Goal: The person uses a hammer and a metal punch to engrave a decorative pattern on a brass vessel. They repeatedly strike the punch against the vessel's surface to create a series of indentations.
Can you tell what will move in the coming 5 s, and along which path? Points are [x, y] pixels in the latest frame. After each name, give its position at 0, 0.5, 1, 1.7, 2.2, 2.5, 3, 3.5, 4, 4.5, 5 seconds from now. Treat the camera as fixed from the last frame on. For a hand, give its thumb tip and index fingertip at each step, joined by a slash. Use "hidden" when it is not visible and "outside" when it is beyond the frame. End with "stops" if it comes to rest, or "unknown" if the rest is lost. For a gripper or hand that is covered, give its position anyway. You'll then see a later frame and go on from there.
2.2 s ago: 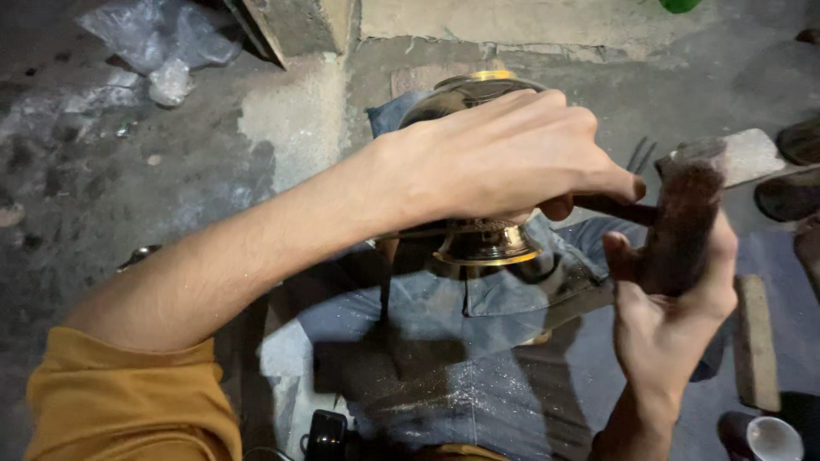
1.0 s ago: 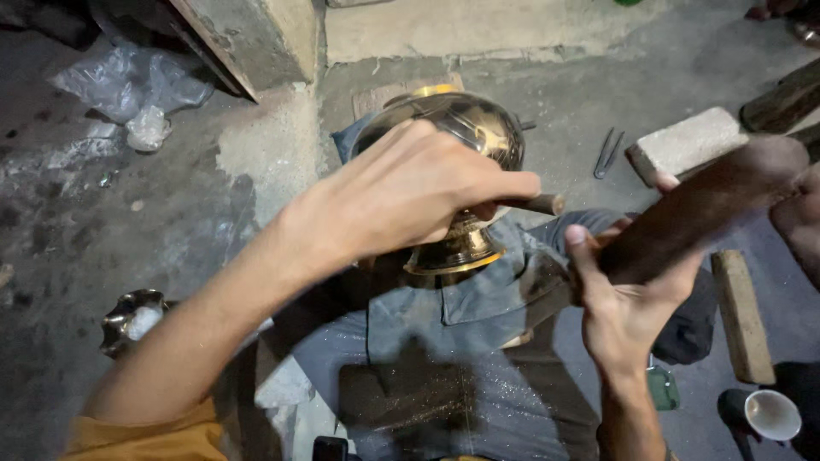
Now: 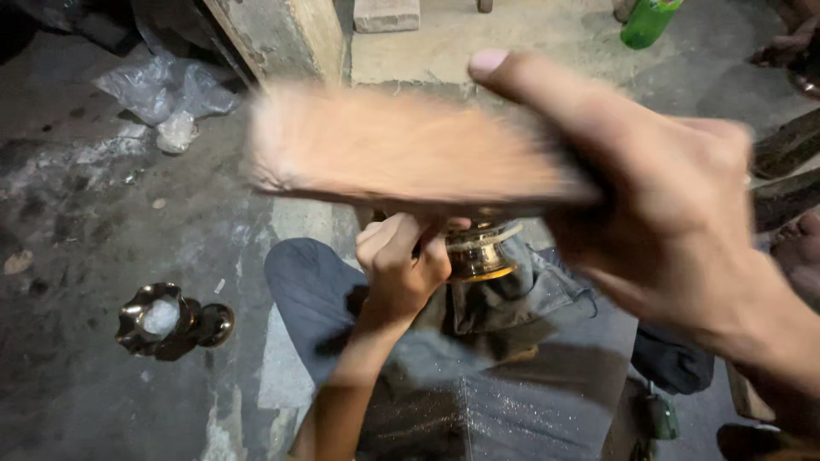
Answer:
wooden mallet stick: [429, 154] [321, 271] [619, 240] [733, 256] [637, 92] [486, 160] [452, 190] [613, 82] [556, 127] [734, 179] [707, 229]
metal engraving punch: [462, 202] [411, 209] [358, 217] [513, 162] [508, 159] [502, 161] [491, 165] [480, 170] [498, 165] [544, 180] [560, 209]
left hand: [436, 214]/[443, 210] [440, 234]/[442, 214] [391, 214]/[371, 202] [482, 180]/[519, 141] [493, 183]/[509, 150] [472, 184]/[476, 179] [450, 213]/[452, 195] [463, 185]/[485, 154] [478, 191]/[501, 161] [506, 192]/[555, 164] [502, 202]/[547, 198]
right hand: [536, 185]/[482, 102] [417, 196]/[334, 133] [625, 277]/[629, 189] [663, 240]/[699, 226] [587, 138]/[546, 47] [564, 145]/[490, 94] [580, 196]/[526, 133] [647, 125]/[659, 66] [628, 166]/[576, 90] [620, 193]/[658, 170] [593, 229]/[634, 212]

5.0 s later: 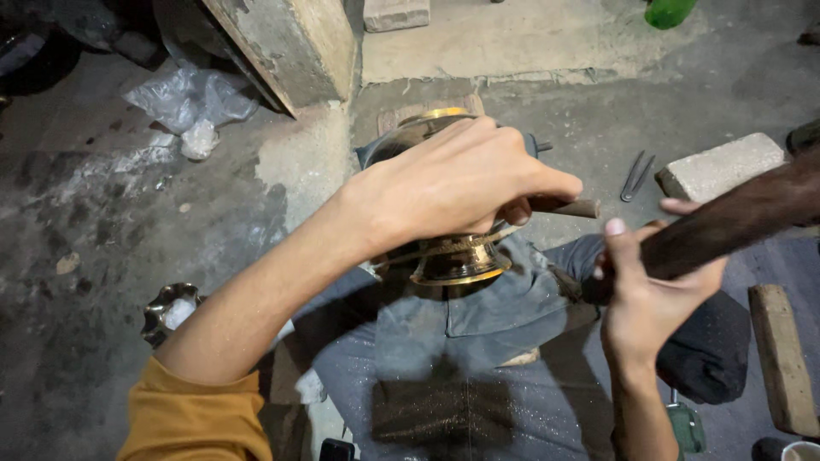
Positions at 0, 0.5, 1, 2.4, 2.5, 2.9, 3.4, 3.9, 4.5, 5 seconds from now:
wooden mallet stick: [730, 224] [699, 304] [734, 146] [673, 203] [702, 209] [723, 255] [720, 213] [775, 160] [588, 100] [752, 105]
metal engraving punch: [561, 206] [485, 165] [468, 190] [558, 198] [560, 201] [569, 227] [505, 151] [524, 166] [525, 179] [526, 189]
left hand: [501, 200]/[547, 194] [496, 173]/[521, 145] [473, 194]/[475, 167] [507, 200]/[569, 179] [511, 190]/[574, 180] [532, 211]/[567, 212] [495, 181]/[513, 143] [501, 192]/[521, 158] [482, 199]/[491, 189] [505, 200]/[530, 176]
right hand: [603, 226]/[649, 206] [623, 298]/[652, 291] [630, 229]/[669, 204] [658, 240]/[685, 194] [647, 255]/[704, 192] [618, 246]/[729, 212] [612, 255]/[676, 216] [659, 172]/[686, 139] [651, 163]/[606, 92] [674, 163]/[676, 136]

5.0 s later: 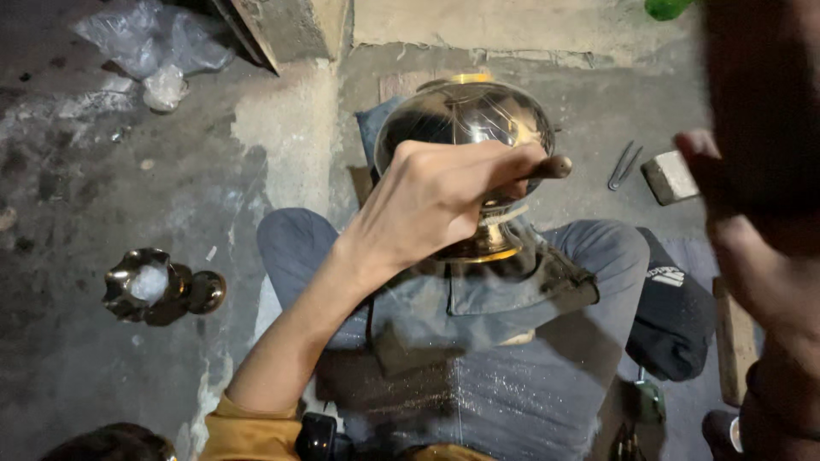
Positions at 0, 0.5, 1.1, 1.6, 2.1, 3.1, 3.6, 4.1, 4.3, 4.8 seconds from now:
wooden mallet stick: [766, 102] [559, 139] [747, 113] [629, 193] [681, 313] [643, 269] [618, 261] [761, 120] [640, 57] [545, 41]
metal engraving punch: [538, 170] [534, 172] [530, 174] [474, 159] [351, 273] [347, 250] [369, 175] [483, 129] stops
round engraved brass vessel: [465, 154] [465, 154] [465, 154] [465, 154] [465, 154] [474, 184] [459, 144] [473, 163] stops
left hand: [514, 180]/[545, 157] [497, 174]/[526, 167] [499, 177]/[532, 160] [459, 168]/[479, 162] [357, 272]/[349, 262] [356, 251]/[351, 248] [402, 195]/[390, 173] [479, 142]/[487, 116] [485, 153]/[484, 141] [488, 157]/[494, 128]
right hand: [682, 155]/[687, 127] [650, 166]/[641, 98] [654, 174]/[709, 73] [626, 228]/[668, 155] [607, 325]/[635, 315] [602, 285]/[628, 283] [592, 284]/[621, 280] [723, 132]/[730, 136] [646, 78]/[663, 58] [619, 47]/outside

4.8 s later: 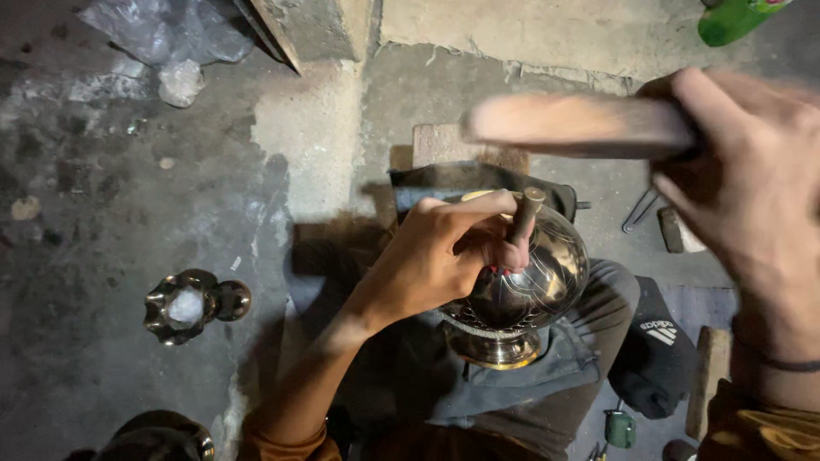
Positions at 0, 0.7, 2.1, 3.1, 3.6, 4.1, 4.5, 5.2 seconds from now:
wooden mallet stick: [589, 128] [540, 194] [384, 204] [551, 96] [574, 200] [647, 255] [756, 310] [641, 166]
metal engraving punch: [521, 225] [534, 246] [461, 263] [510, 230] [515, 253] [540, 259] [589, 306] [497, 232]
left hand: [517, 251]/[527, 224] [517, 250]/[529, 233] [491, 269]/[478, 265] [503, 247]/[511, 240] [521, 249]/[538, 224] [548, 281]/[587, 266] [539, 275]/[607, 290] [502, 254]/[505, 243]
right hand: [662, 148]/[666, 99] [646, 182]/[586, 161] [547, 152]/[471, 114] [601, 151]/[588, 114] [658, 227]/[612, 160] [668, 267]/[680, 213] [686, 273]/[709, 263] [566, 244]/[581, 203]

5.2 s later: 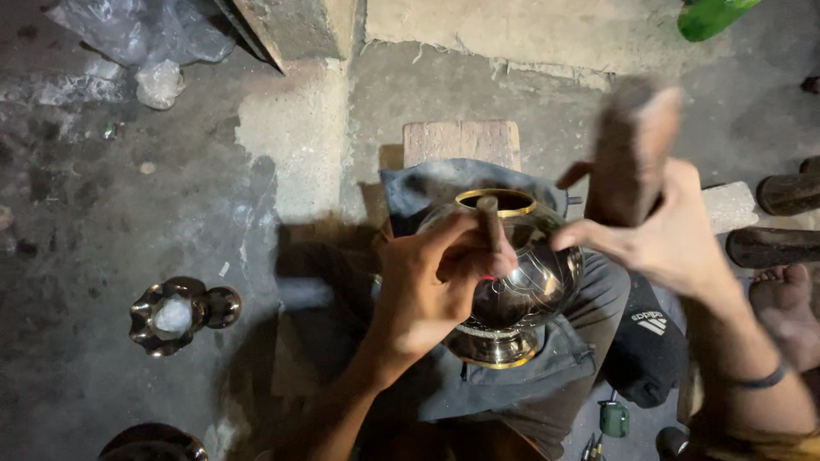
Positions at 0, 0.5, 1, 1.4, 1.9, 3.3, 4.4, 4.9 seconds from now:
wooden mallet stick: [630, 160] [465, 150] [551, 182] [627, 205] [707, 284] [510, 169] [737, 191] [755, 191]
metal engraving punch: [492, 230] [492, 231] [521, 238] [559, 245] [573, 265] [495, 231] [409, 220] [546, 236]
left hand: [497, 252]/[500, 241] [490, 257]/[500, 240] [505, 251]/[521, 233] [520, 248]/[548, 239] [519, 264]/[586, 261] [485, 246]/[495, 226] [441, 241]/[434, 229] [520, 244]/[544, 238]
right hand: [560, 239]/[573, 198] [596, 142]/[536, 120] [648, 213]/[608, 141] [684, 255]/[665, 196] [642, 263]/[667, 244] [612, 154]/[555, 128] [628, 224]/[650, 206] [647, 236]/[673, 217]

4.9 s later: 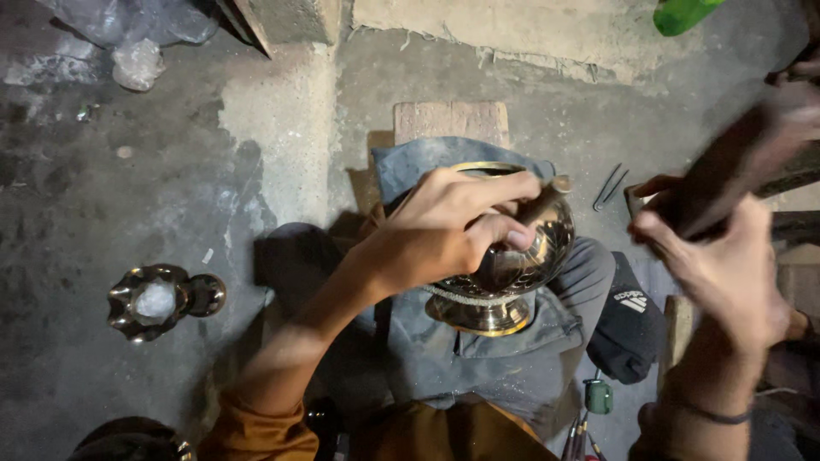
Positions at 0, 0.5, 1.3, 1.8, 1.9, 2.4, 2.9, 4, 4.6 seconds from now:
wooden mallet stick: [730, 166] [738, 150] [736, 302] [738, 269] [715, 273] [684, 221] [534, 84] [418, 127] [397, 148]
metal engraving punch: [538, 209] [549, 213] [577, 283] [581, 253] [582, 260] [575, 247] [493, 214] [444, 231] [452, 225]
left hand: [512, 218]/[536, 212] [509, 218]/[548, 203] [527, 269]/[569, 276] [540, 255]/[588, 251] [539, 257]/[585, 255] [539, 255]/[564, 247] [472, 217]/[486, 219] [473, 238]/[463, 236] [474, 233]/[465, 230]
right hand: [631, 213]/[654, 195] [673, 219]/[672, 137] [648, 272]/[677, 264] [637, 279]/[657, 256] [656, 275]/[675, 251] [674, 232]/[677, 200] [587, 142]/[571, 111] [511, 75]/[469, 51] [500, 99]/[443, 98]

